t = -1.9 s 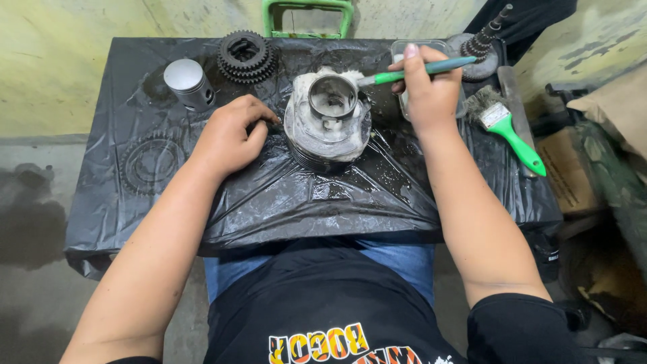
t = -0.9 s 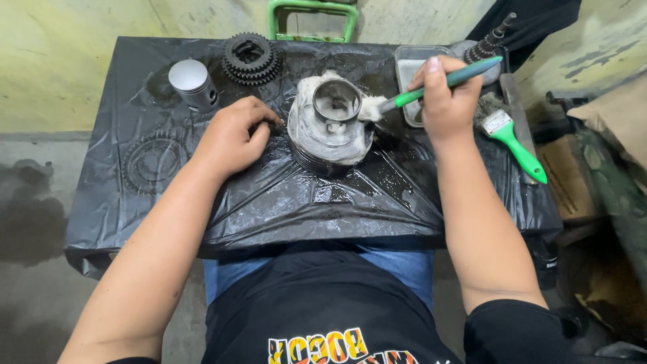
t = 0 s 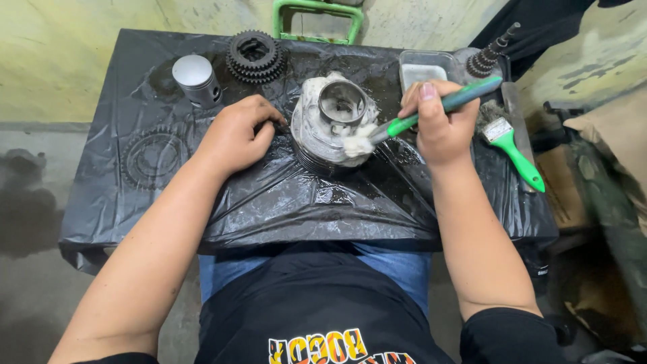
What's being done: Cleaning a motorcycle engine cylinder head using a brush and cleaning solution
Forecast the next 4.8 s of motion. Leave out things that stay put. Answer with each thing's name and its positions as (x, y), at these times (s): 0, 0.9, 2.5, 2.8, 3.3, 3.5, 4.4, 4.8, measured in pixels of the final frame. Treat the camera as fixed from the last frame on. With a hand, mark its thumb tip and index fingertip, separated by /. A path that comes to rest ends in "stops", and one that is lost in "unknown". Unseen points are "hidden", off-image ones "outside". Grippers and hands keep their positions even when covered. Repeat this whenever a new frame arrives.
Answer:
green and dark gray paintbrush with foamy white bristles: (417, 117) (406, 90) hidden (375, 48) (377, 39) (396, 42) (409, 54) (365, 44)
right hand: (424, 85)/(413, 111) (410, 61)/(403, 93) unknown

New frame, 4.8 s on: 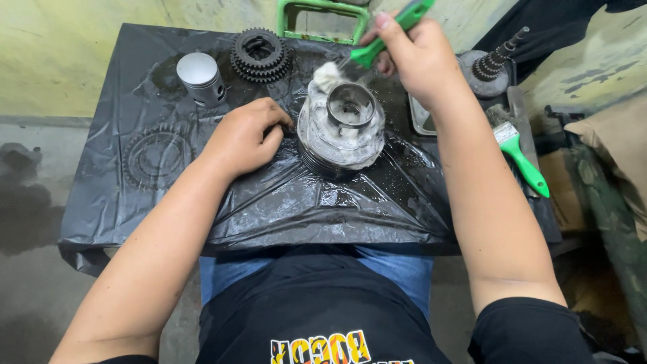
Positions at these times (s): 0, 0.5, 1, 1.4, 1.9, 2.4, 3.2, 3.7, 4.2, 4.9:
green and dark gray paintbrush with foamy white bristles: (376, 47) (346, 42) (359, 44) (383, 43) (406, 60) (434, 77) (428, 81) (367, 48) (329, 86) (326, 77)
right hand: (377, 18)/(364, 45) (338, 21)/(341, 38) (352, 26)/(357, 40) (376, 24)/(381, 43) (398, 30)/(395, 61) (425, 69)/(422, 86) (421, 56)/(417, 85) (359, 41)/(365, 44) (311, 54)/(321, 92) (297, 53)/(340, 80)

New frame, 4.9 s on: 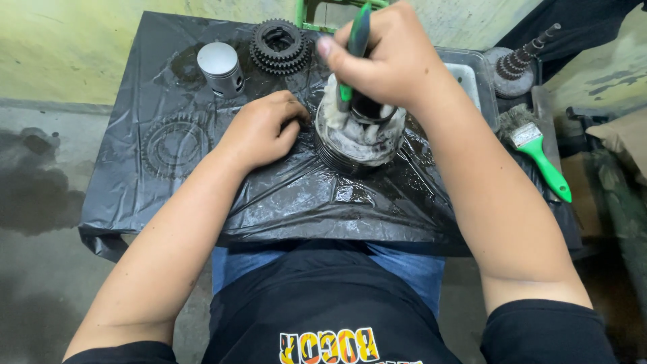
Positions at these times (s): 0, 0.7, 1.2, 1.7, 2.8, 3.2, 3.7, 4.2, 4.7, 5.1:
green and dark gray paintbrush with foamy white bristles: (350, 71) (323, 87) (331, 92) (410, 122) (457, 93) (463, 83) (474, 87) (463, 99) (458, 99) (442, 119)
right hand: (321, 45)/(364, 73) (292, 66)/(343, 81) (304, 84)/(345, 100) (396, 103)/(401, 133) (475, 69)/(448, 86) (499, 66)/(472, 76) (522, 53)/(480, 81) (488, 58)/(459, 90) (482, 65)/(453, 93) (460, 88)/(436, 115)

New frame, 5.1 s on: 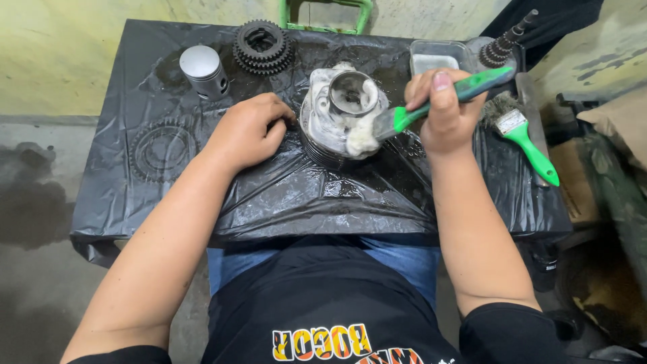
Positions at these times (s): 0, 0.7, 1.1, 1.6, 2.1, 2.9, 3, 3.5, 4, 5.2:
green and dark gray paintbrush with foamy white bristles: (421, 109) (442, 94) (386, 119) (448, 88) (413, 107) (437, 87) (434, 92) (432, 92) (439, 81) (439, 84)
right hand: (435, 77)/(415, 107) (465, 57)/(445, 79) (393, 96)/(389, 112) (476, 48)/(441, 83) (425, 80)/(408, 98) (455, 50)/(429, 82) (454, 52)/(428, 86) (444, 57)/(422, 93) (459, 45)/(433, 77) (466, 47)/(437, 78)

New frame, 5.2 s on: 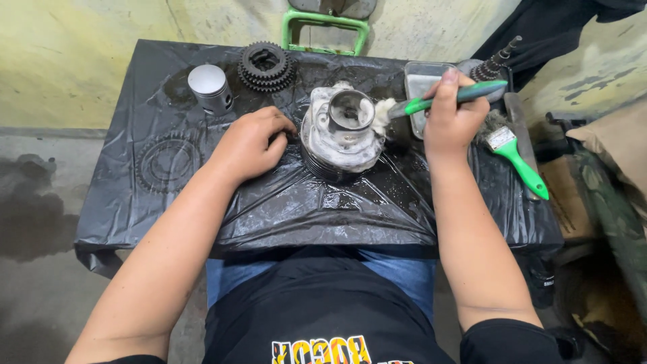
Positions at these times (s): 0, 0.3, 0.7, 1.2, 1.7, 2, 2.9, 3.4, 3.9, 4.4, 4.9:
green and dark gray paintbrush with foamy white bristles: (433, 102) (429, 112) (433, 114) (435, 104) (433, 116) (434, 110) (437, 106) (436, 109) (433, 107) (436, 102) (436, 102)
right hand: (456, 69)/(430, 97) (442, 74)/(420, 106) (450, 75)/(430, 103) (451, 72)/(431, 99) (442, 75)/(427, 105) (448, 78)/(427, 104) (451, 75)/(429, 102) (451, 76)/(428, 104) (453, 73)/(424, 102) (449, 73)/(428, 100) (452, 70)/(428, 98)

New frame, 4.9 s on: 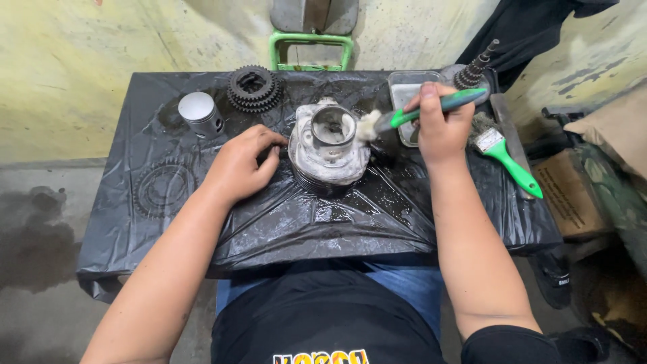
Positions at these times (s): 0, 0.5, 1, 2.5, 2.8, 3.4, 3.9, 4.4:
green and dark gray paintbrush with foamy white bristles: (417, 112) (414, 121) (416, 112) (419, 119) (416, 116) (406, 109) (407, 114) (391, 107)
right hand: (428, 81)/(409, 109) (425, 86)/(408, 114) (425, 82)/(408, 108) (428, 87)/(412, 116) (427, 84)/(411, 113) (412, 87)/(401, 103) (419, 88)/(402, 108) (394, 92)/(382, 98)

